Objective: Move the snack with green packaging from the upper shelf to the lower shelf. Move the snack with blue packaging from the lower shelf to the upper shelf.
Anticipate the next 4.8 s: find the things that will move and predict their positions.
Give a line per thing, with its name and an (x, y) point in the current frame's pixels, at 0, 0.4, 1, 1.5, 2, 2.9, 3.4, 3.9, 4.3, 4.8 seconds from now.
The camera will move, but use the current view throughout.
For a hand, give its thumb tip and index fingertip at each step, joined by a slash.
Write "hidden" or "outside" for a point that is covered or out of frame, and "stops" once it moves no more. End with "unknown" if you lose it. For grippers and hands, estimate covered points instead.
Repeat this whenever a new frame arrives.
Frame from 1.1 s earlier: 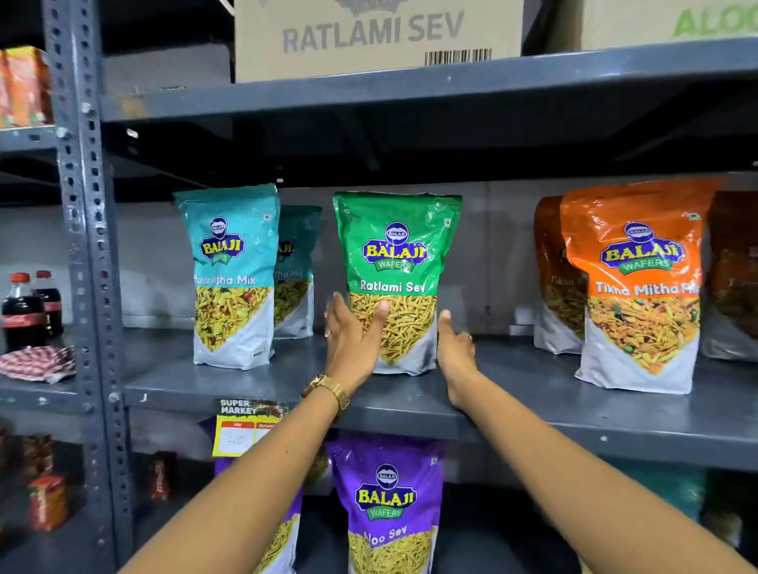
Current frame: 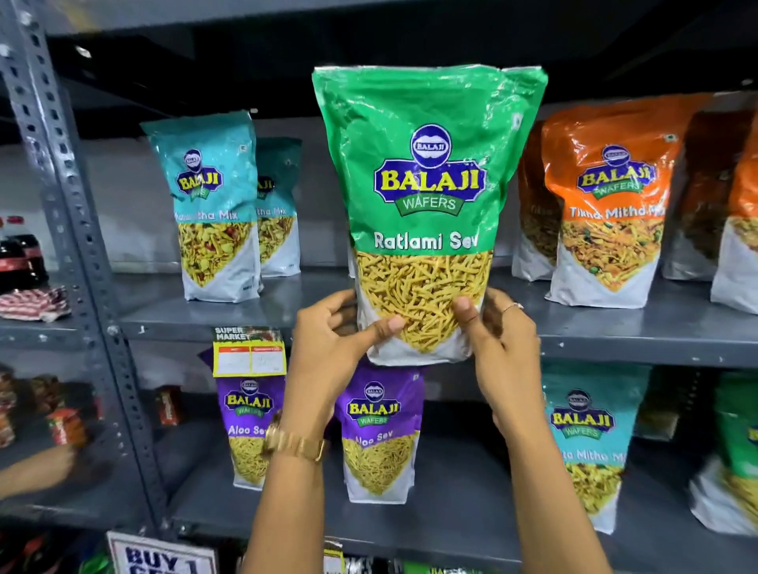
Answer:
green Balaji Ratlami Sev packet: (426, 213) (485, 374) (513, 466) (498, 438) (487, 431) stops
blue Balaji Khatta Mitha Mix packet: (586, 440) (586, 440) (586, 440) (586, 440) (586, 440) (650, 441) (697, 499) (613, 417) (430, 221) (364, 212)
left hand: (406, 323)/(386, 292) (458, 501)/(429, 435) (483, 546)/(459, 494) (475, 499)/(457, 456) (482, 489)/(455, 476) (623, 496)/(595, 486) outside/(627, 528) outside/(532, 432) (444, 307)/(396, 221) (366, 264)/(334, 212)
right hand: (455, 295)/(452, 290) (522, 489)/(526, 429) (521, 542)/(526, 504) (502, 492)/(521, 467) (552, 523)/(557, 517) (640, 485)/(644, 470) (695, 555)/(691, 534) (640, 500)/(631, 494) (462, 257)/(460, 267) (380, 234)/(401, 208)

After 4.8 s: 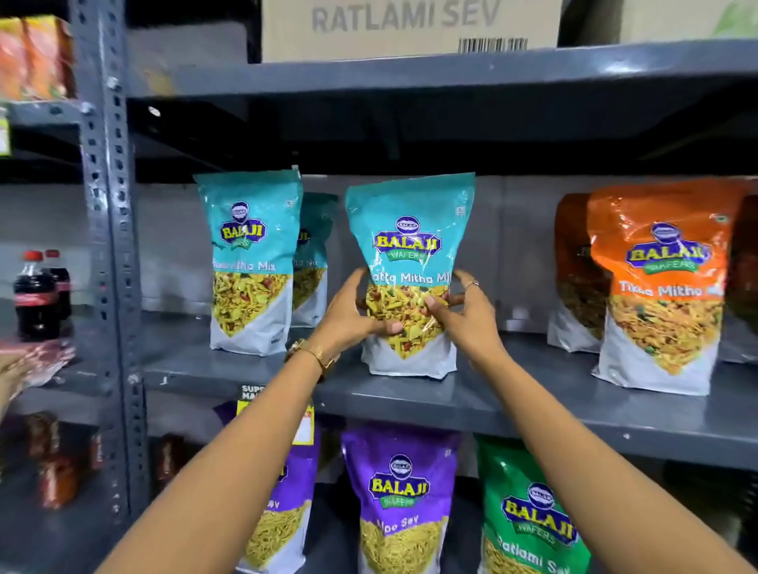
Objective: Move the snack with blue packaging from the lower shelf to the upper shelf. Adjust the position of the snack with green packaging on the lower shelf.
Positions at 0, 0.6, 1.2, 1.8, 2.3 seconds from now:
green Balaji Ratlami Sev packet: (533, 521) (533, 521) (533, 521) (533, 521) (543, 533)
left hand: (408, 328)/(375, 272) (396, 324)/(371, 311) (388, 324)/(380, 311) (433, 378)/(401, 347) outside/(474, 533)
right hand: (424, 298)/(444, 272) (411, 316)/(431, 306) (411, 318)/(434, 307) (485, 352)/(495, 333) outside

